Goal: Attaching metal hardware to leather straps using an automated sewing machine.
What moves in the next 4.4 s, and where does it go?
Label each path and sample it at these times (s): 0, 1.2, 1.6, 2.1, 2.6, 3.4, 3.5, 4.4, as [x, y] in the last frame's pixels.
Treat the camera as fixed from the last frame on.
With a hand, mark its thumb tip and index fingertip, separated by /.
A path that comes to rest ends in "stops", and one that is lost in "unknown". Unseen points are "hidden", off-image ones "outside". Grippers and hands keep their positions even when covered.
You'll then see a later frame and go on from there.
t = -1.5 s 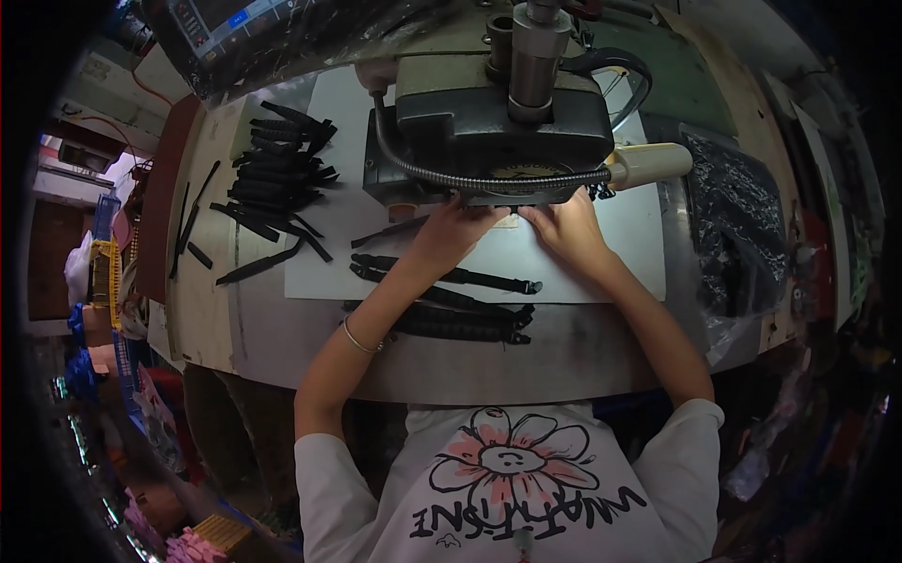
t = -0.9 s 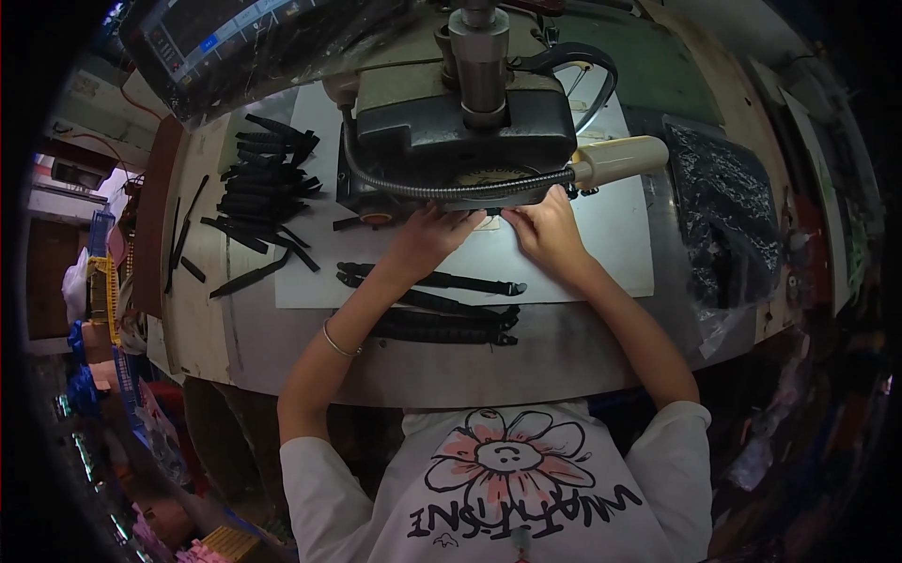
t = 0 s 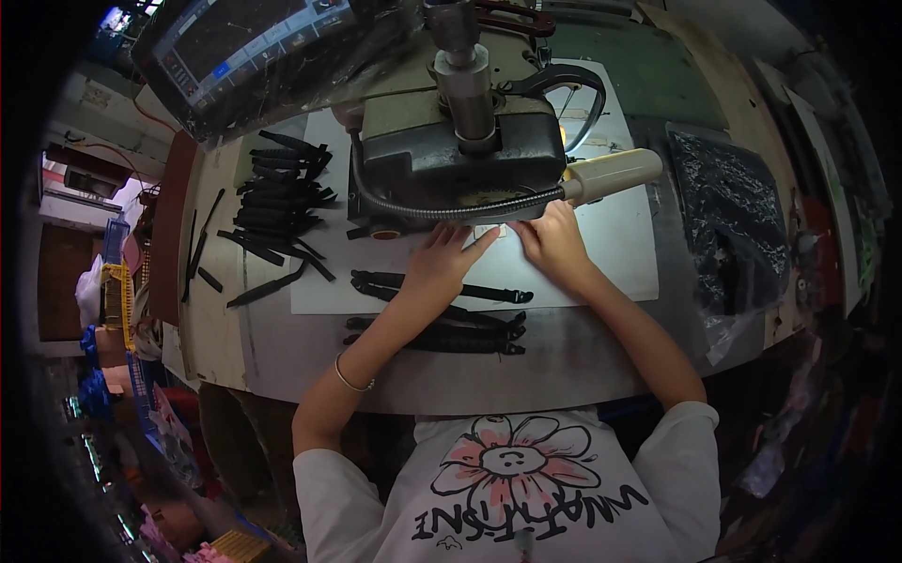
black leather strap: hidden [441, 244] [442, 255] [444, 268] [474, 266] [440, 263] stops
small black metal buckle: hidden hidden hidden hidden [559, 211] [532, 266] [536, 269] [537, 259]
left hand: [453, 256]/[496, 232] [482, 254]/[519, 267] [462, 321]/[484, 325] [362, 274]/[362, 280] [468, 265]/[465, 266] [528, 267]/[519, 281] [530, 267]/[523, 284] [528, 266]/[522, 262]
right hand: [514, 223]/[515, 217] [507, 264]/[522, 260] [372, 224]/[379, 226] [520, 266]/[524, 261] [568, 220]/[572, 219] [544, 266]/[535, 270] [542, 273]/[538, 273] [539, 272]/[551, 272]

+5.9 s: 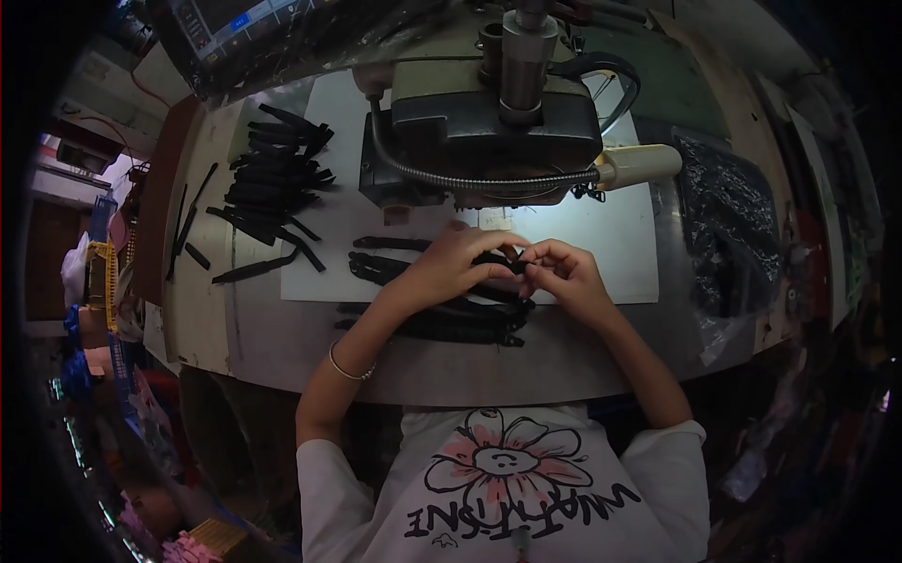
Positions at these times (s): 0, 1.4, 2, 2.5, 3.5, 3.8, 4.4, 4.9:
black leather strap: [417, 245] [405, 225] [411, 209] [410, 211] hidden hidden [365, 211] [365, 211]
left hand: [512, 273]/[514, 252] [476, 221]/[489, 209] [467, 227]/[483, 210] [471, 239]/[509, 219] [465, 247]/[491, 216] [464, 245]/[488, 213] [465, 248]/[489, 217] [486, 236]/[492, 217]
right hand: [530, 267]/[521, 259] [515, 202]/[524, 205] [521, 208]/[522, 205] [523, 206]/[525, 201] [524, 238]/[519, 212] [524, 237]/[516, 211] [524, 235]/[520, 214] [527, 208]/[525, 206]

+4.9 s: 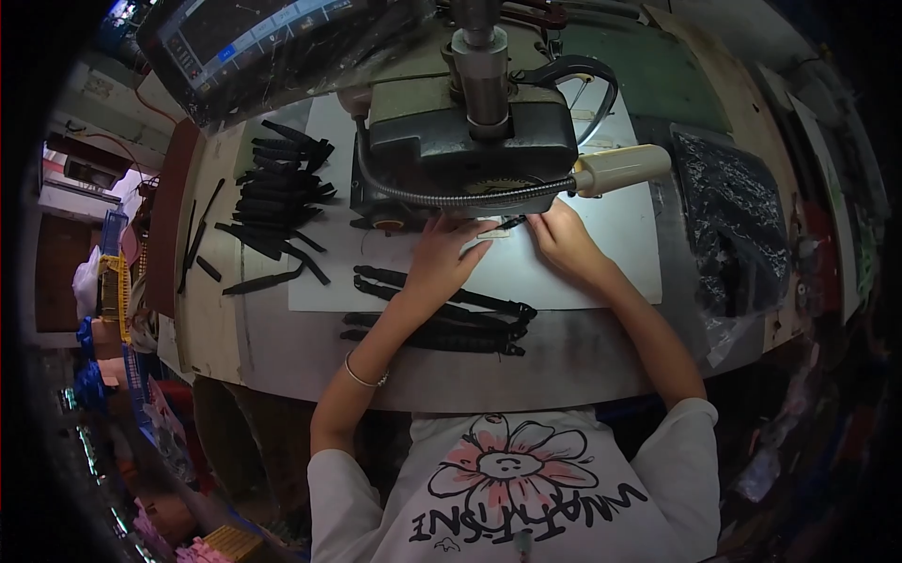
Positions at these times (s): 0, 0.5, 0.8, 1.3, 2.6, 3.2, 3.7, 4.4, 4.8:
black leather strap: [364, 224] [471, 255] [458, 265] [433, 248] [371, 299] [441, 296] stops
black leather strap: [268, 281] [268, 281] [268, 281] [268, 281] [268, 281] [268, 281] [352, 260] [450, 255] [447, 253]
small black metal buckle: hidden [519, 246] [522, 273] hidden hidden hidden hidden [519, 295] [519, 295]
left hand: [485, 243]/[490, 225] [492, 264]/[490, 247] [452, 278]/[452, 256] [504, 268]/[502, 256] [491, 320]/[492, 300] [267, 284]/[262, 274] [354, 270]/[357, 253] [482, 263]/[489, 250] [531, 243]/[528, 264]
right hand: [525, 214]/[523, 211] [526, 234]/[516, 244] [536, 281]/[529, 269] [529, 249]/[530, 259] [515, 296]/[503, 275] [506, 325]/[482, 306] [474, 320]/[460, 293] [548, 175]/[556, 168] [544, 261]/[549, 256]

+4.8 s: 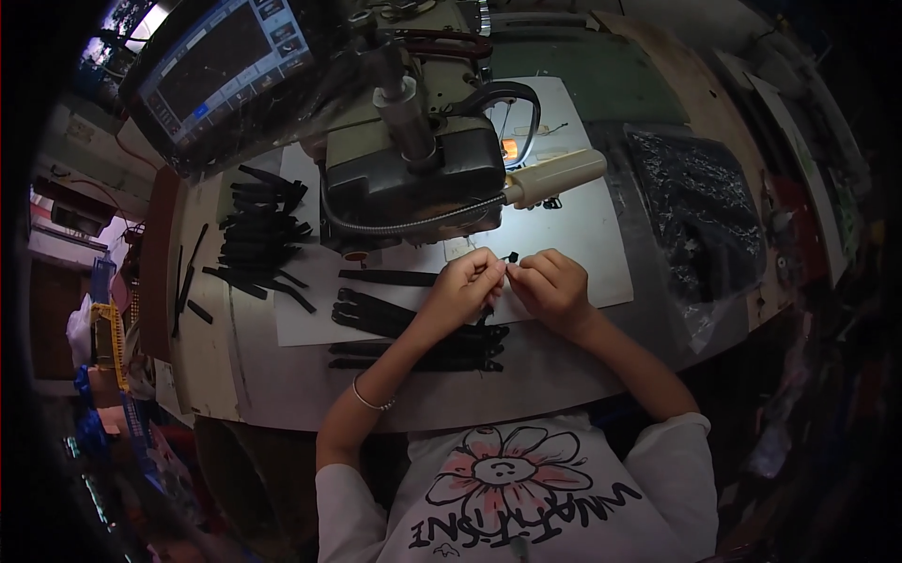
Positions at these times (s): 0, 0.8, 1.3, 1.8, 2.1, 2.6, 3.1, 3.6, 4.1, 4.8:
black leather strap: [420, 279] [411, 279] [428, 277] [432, 281] [436, 284] [403, 286] stops
small black metal buckle: hidden [531, 277] [502, 275] [505, 278] [508, 279] [505, 284] [509, 263] stops
left hand: [499, 261]/[498, 281] [491, 287]/[484, 274] [443, 289]/[431, 269] [469, 295]/[466, 271] [465, 298]/[461, 277] [491, 291]/[488, 276] [498, 273]/[495, 270] [498, 278]/[492, 272] stops
right hand: [513, 276]/[517, 271] [535, 279]/[536, 282] [505, 285]/[514, 282] [501, 286]/[506, 282] [512, 287]/[518, 283] [511, 290]/[517, 286] [516, 269]/[523, 267] [508, 280]/[512, 276] stops

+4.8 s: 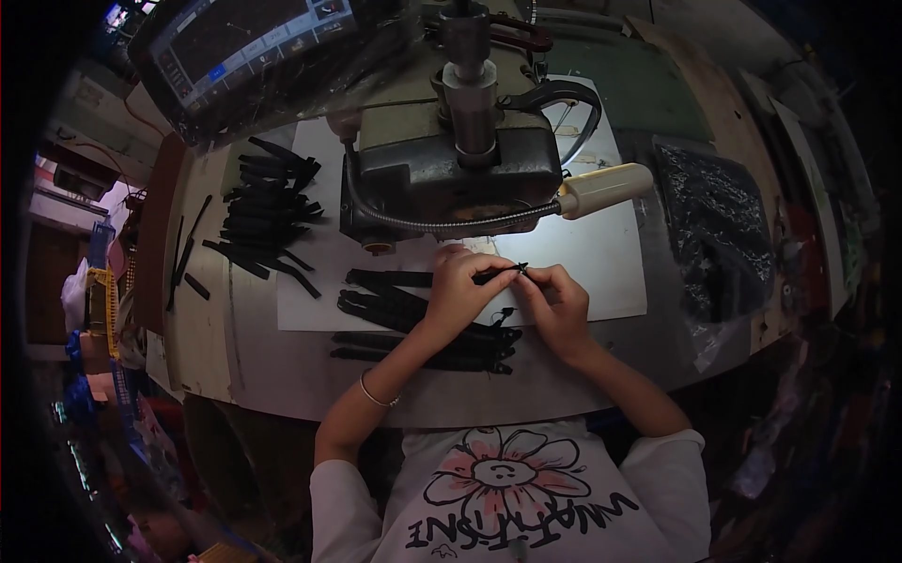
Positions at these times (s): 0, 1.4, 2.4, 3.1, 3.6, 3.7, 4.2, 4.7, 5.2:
black leather strap: [420, 279] [390, 266] [389, 261] [387, 247] [350, 241] [350, 242] [356, 248] [420, 241] [380, 223]
small black metal buckle: [521, 266] [492, 243] hidden hidden hidden hidden hidden hidden hidden
left hand: [510, 275]/[504, 273] [469, 259]/[472, 241] [457, 254]/[479, 235] [455, 259]/[478, 237] [444, 271]/[475, 235] [446, 272]/[475, 237] [452, 273]/[479, 238] [494, 295]/[512, 277] [470, 309]/[494, 309]
right hand: [520, 279]/[529, 274] [496, 238]/[502, 248] [502, 240]/[501, 224] [501, 240]/[506, 231] [503, 236]/[507, 222] [504, 236]/[508, 222] [507, 237]/[508, 228] [514, 238]/[521, 231] [395, 250]/[398, 241]

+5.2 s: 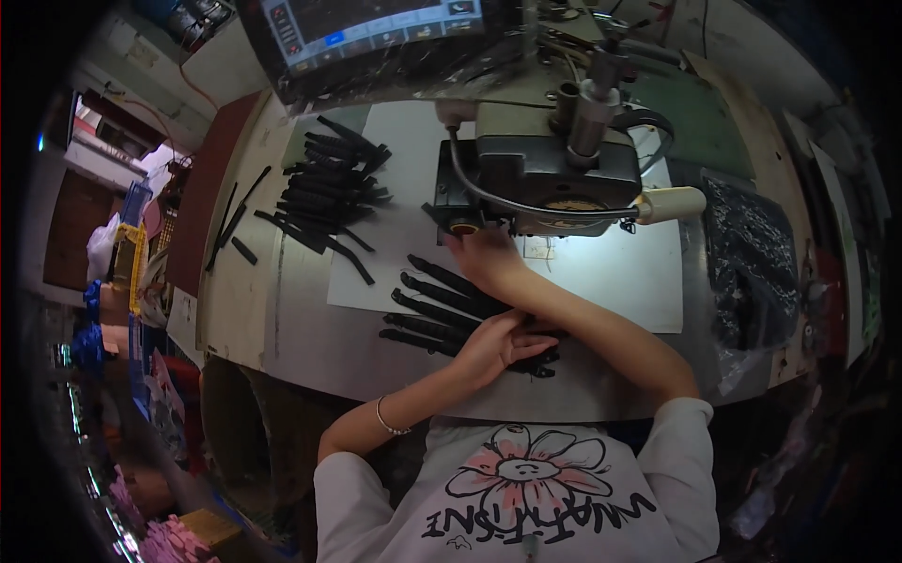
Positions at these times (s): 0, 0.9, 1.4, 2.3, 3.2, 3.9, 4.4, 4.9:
black leather strap: [440, 218] [494, 271] [506, 273] [494, 266] [482, 269] stops
small black metal buckle: hidden hidden hidden [565, 283] [573, 292] [578, 267] [577, 270] [571, 273]
left hand: [518, 308]/[539, 312] [415, 252]/[416, 243] [455, 273]/[456, 260] [555, 282]/[548, 286] [546, 293]/[546, 276] [564, 274]/[560, 272] [564, 280]/[559, 273] [563, 282]/[557, 278]
right hand: [452, 246]/[455, 238] [575, 288]/[582, 286] [601, 213]/[608, 208] [584, 283]/[584, 269] [575, 293]/[576, 292] [582, 279]/[592, 281] [578, 282]/[588, 285] [573, 286]/[583, 287]

